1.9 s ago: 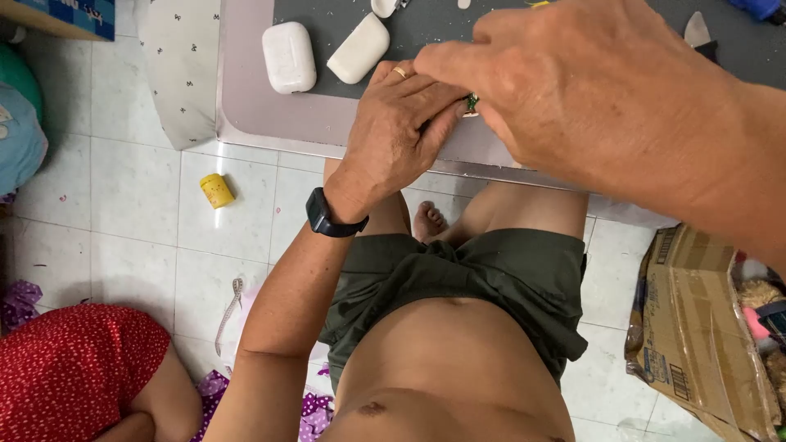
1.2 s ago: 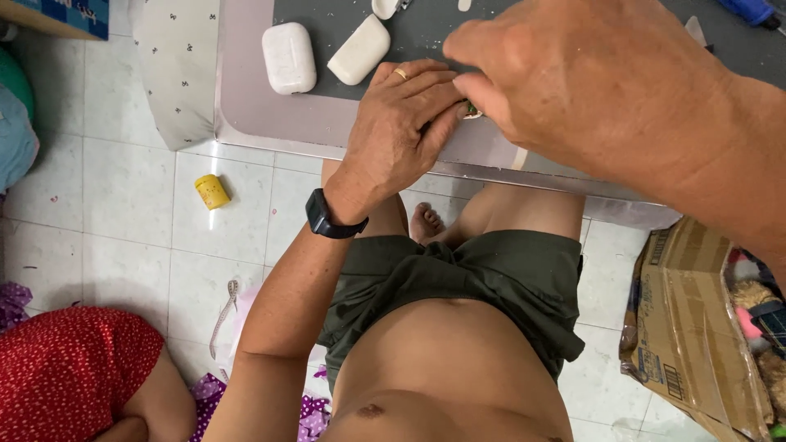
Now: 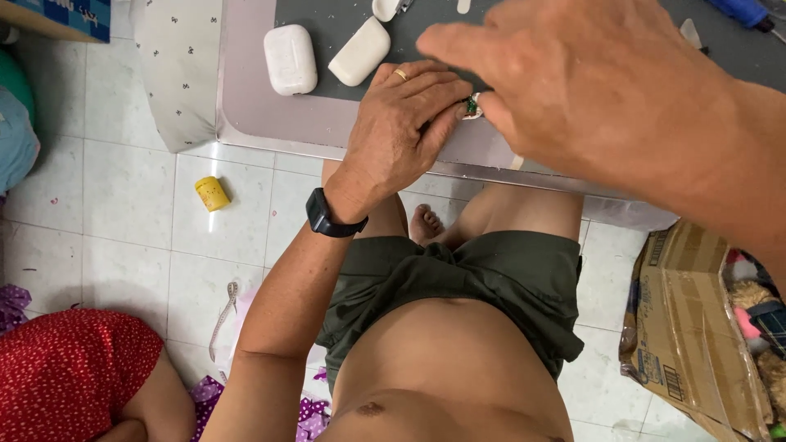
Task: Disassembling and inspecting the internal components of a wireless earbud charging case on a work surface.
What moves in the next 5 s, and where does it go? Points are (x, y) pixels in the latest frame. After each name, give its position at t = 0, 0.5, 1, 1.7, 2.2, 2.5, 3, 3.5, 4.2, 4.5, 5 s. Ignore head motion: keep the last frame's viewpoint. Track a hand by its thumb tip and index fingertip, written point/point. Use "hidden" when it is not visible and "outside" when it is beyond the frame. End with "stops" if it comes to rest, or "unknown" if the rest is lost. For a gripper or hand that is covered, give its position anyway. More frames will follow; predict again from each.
black screwdriver with yellow cap: hidden hidden hidden (495, 83) (486, 99) (484, 96) hidden hidden hidden hidden (480, 88)
right hand: (503, 80)/(464, 53) (479, 68)/(499, 69) (488, 79)/(497, 64) (497, 86)/(504, 77) (508, 112)/(527, 94) (507, 104)/(521, 90) (501, 97)/(517, 86) (476, 63)/(494, 66) (475, 60)/(481, 62) (473, 64)/(474, 60) (493, 82)/(463, 57)

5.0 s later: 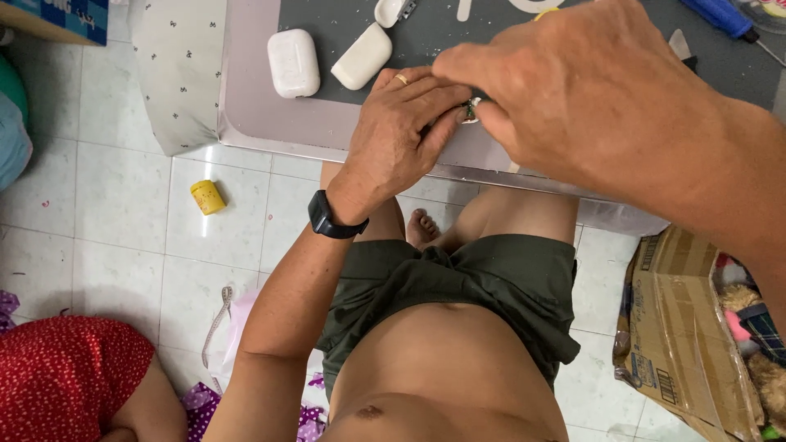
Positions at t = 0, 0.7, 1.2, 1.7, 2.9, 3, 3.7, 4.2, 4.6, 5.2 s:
black screwdriver with yellow cap: (483, 95) (503, 94) (500, 94) (497, 94) (485, 101) (486, 103) (487, 98) (493, 97) (497, 96) (505, 94)
right hand: (496, 89)/(467, 64) (498, 92)/(497, 81) (487, 70)/(481, 45) (493, 80)/(474, 62) (483, 88)/(464, 67) (504, 102)/(449, 64) (496, 83)/(457, 52) (473, 75)/(467, 52) (488, 77)/(464, 59) (470, 77)/(467, 33)

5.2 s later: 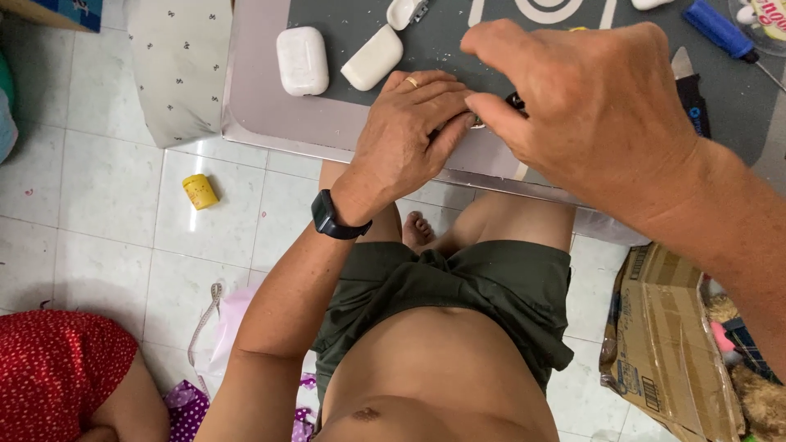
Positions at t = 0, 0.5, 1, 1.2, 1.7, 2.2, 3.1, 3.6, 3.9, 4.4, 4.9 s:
black screwdriver with yellow cap: (516, 101) (517, 106) (518, 96) (532, 86) (529, 85) (530, 88) (495, 110) (519, 94) (522, 95) (518, 97) (515, 100)
right hand: (482, 82)/(483, 38) (492, 82)/(502, 80) (514, 85)/(485, 42) (489, 84)/(478, 53) (509, 99)/(467, 54) (498, 82)/(476, 54) (515, 110)/(471, 70) (495, 68)/(504, 65) (494, 74)/(520, 70) (518, 105)/(471, 71) (493, 84)/(481, 43)

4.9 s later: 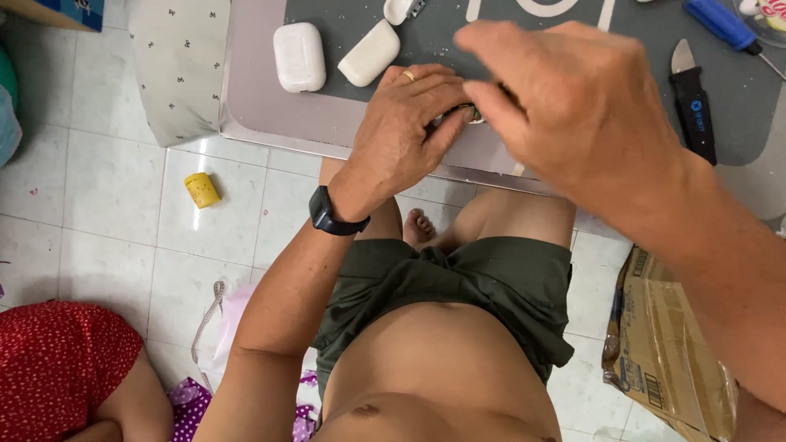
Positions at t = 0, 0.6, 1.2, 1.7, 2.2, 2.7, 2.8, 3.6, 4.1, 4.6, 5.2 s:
earbud case insert with green circuit board: (474, 115) (476, 111) (478, 110) (473, 113) (475, 112) (476, 113) (476, 117) (484, 111) (494, 115) (491, 119) (493, 112)
black screwdriver with yellow cap: (507, 92) hidden hidden (510, 87) (495, 103) (517, 78) (512, 90) (529, 85) (542, 82) hidden hidden
left hand: (466, 117)/(475, 96) (466, 118)/(478, 97) (469, 117)/(481, 93) (466, 118)/(475, 100) (464, 120)/(479, 95) (466, 118)/(474, 101) (467, 120)/(475, 101) (471, 121)/(485, 97) (486, 115)/(502, 99) stops
right hand: (485, 76)/(471, 35) (499, 89)/(459, 50) (507, 93)/(452, 59) (485, 78)/(482, 36) (504, 100)/(450, 59) (498, 78)/(476, 27) (497, 84)/(480, 47) (513, 99)/(461, 52) (511, 72)/(507, 30) (518, 101)/(470, 68) (517, 94)/(472, 63)

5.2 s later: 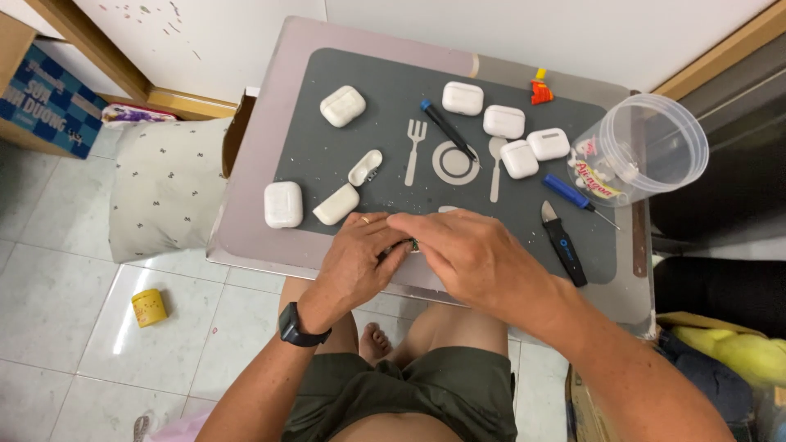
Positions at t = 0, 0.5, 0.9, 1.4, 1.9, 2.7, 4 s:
left hand: (410, 246)/(418, 238) (404, 253)/(409, 241) (399, 253)/(403, 241) (398, 247)/(403, 236) (400, 249)/(404, 239) (400, 249)/(405, 239) (403, 257)/(405, 226)
right hand: (421, 238)/(392, 220) (425, 229)/(419, 206) (425, 241)/(398, 216) (411, 223)/(412, 203) (417, 226)/(405, 208) (415, 226)/(408, 208) (420, 231)/(393, 202)

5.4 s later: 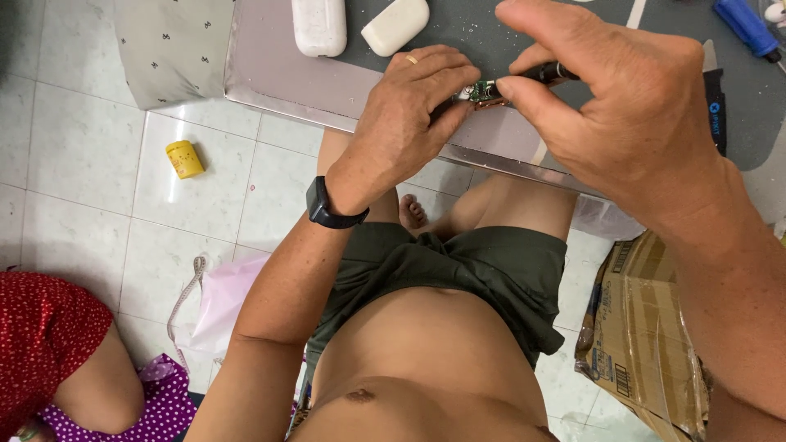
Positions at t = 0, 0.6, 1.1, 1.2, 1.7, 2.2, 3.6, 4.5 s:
black screwdriver with yellow cap: (549, 74) (536, 76) (498, 75) (504, 76) (496, 72) (512, 68) hidden (511, 73)
right hand: (516, 77)/(512, 4) (510, 79)/(504, 13) (490, 62)/(455, 32) (505, 67)/(464, 39) (506, 56)/(448, 33) (476, 43)/(492, 57) (499, 76)/(426, 49) (489, 57)/(481, 51)

